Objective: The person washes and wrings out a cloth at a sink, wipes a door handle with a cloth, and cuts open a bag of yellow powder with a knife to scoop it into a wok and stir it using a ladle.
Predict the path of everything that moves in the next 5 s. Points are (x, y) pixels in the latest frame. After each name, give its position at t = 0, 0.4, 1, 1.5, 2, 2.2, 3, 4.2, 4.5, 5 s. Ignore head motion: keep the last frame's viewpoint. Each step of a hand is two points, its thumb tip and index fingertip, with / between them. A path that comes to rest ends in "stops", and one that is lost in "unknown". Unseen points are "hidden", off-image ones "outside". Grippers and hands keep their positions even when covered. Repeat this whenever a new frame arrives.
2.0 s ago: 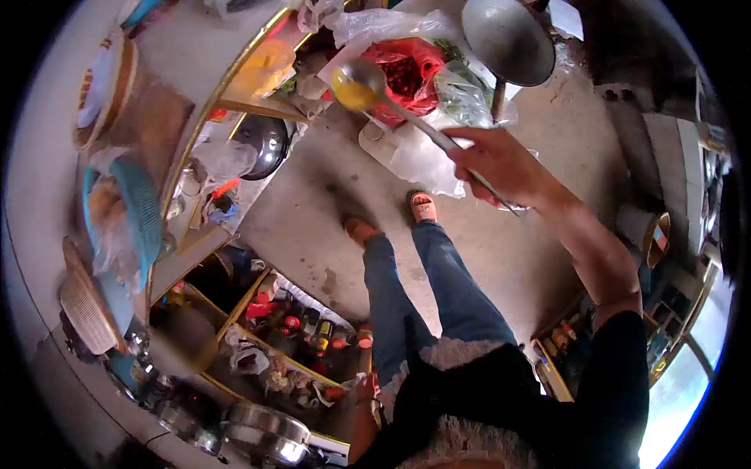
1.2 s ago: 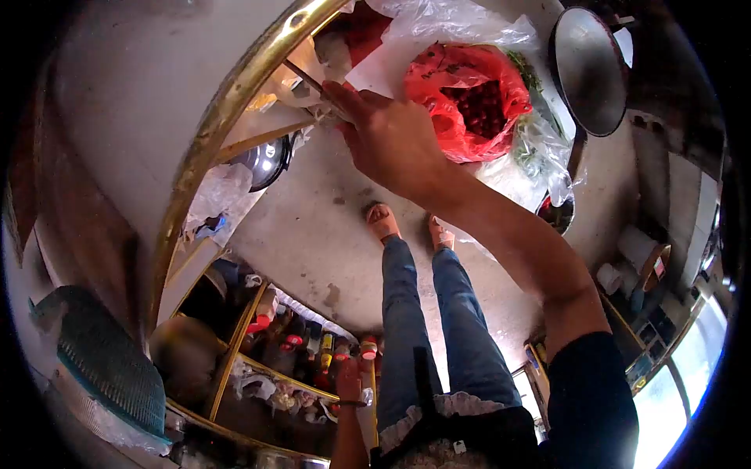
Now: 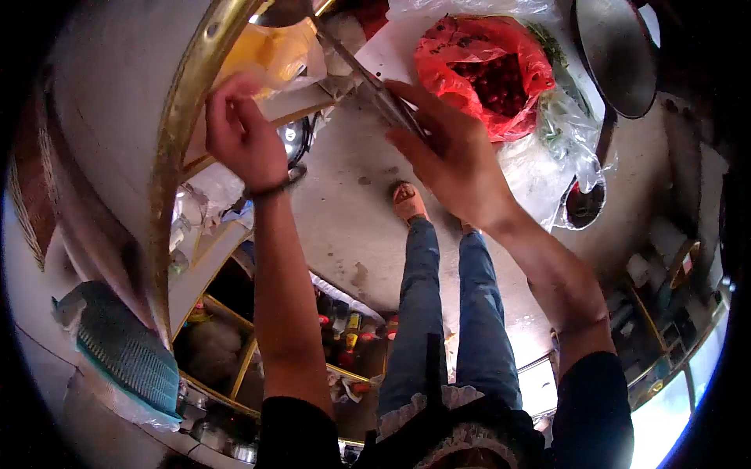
long metal ladle: (340, 50) (427, 80) (425, 102) (427, 104) (438, 96) (437, 98) (436, 93) (449, 110) stops
plastic bag of yellow powder: (270, 54) (290, 38) (282, 38) (273, 42) (270, 43) (271, 44) (273, 43) (268, 48) (254, 51) (262, 45)
left hand: (248, 92)/(252, 85) (272, 5)/outside (266, 26)/(268, 18) (236, 29)/(235, 27) (239, 35)/(236, 33) (238, 32)/(232, 30) (237, 30)/(236, 28) (260, 87)/(224, 80) (233, 38)/(197, 32) (240, 17)/(202, 12)
right hand: (399, 137)/(398, 87) (468, 188)/(469, 147) (467, 202)/(469, 160) (464, 200)/(467, 159) (473, 195)/(476, 154) (473, 198)/(477, 159) (471, 194)/(473, 155) (481, 205)/(485, 166) (483, 208)/(484, 170) (484, 213)/(487, 173)

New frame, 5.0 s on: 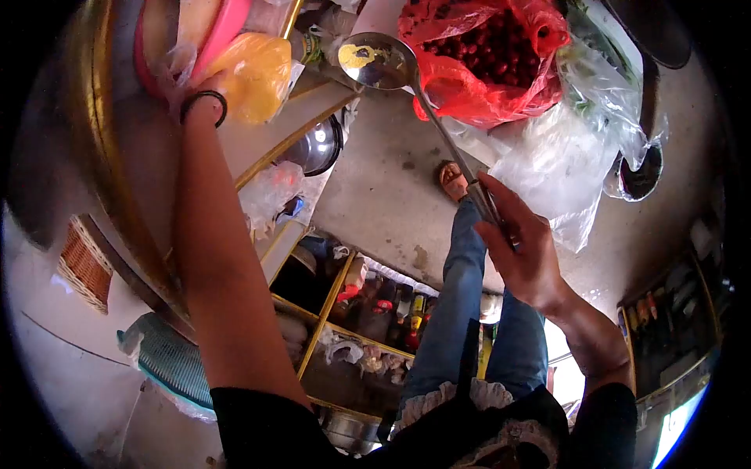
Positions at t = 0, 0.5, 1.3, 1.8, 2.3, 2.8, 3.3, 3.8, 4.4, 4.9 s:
long metal ladle: (429, 114) (438, 126) (459, 122) (493, 265) outside outside (275, 438) (278, 443) stops
plastic bag of yellow powder: (246, 75) (245, 74) (246, 72) (255, 92) (255, 92) hidden hidden hidden hidden hidden
left hand: (209, 62)/(176, 69) (234, 99)/(206, 87) (280, 109)/(258, 91) (412, 251)/(389, 236) (441, 385)/(445, 380) (466, 372)/(477, 367) (461, 383)/(467, 377) (418, 395)/(425, 391) (419, 394)/(426, 388) (432, 390)/(437, 383)
right hand: (485, 228)/(486, 177) (493, 252)/(497, 201) (510, 258)/(517, 203) (538, 380)/(545, 324) outside outside (270, 437)/(268, 435) (266, 445)/(269, 440) (267, 436)/(271, 438) (261, 445)/(266, 446)

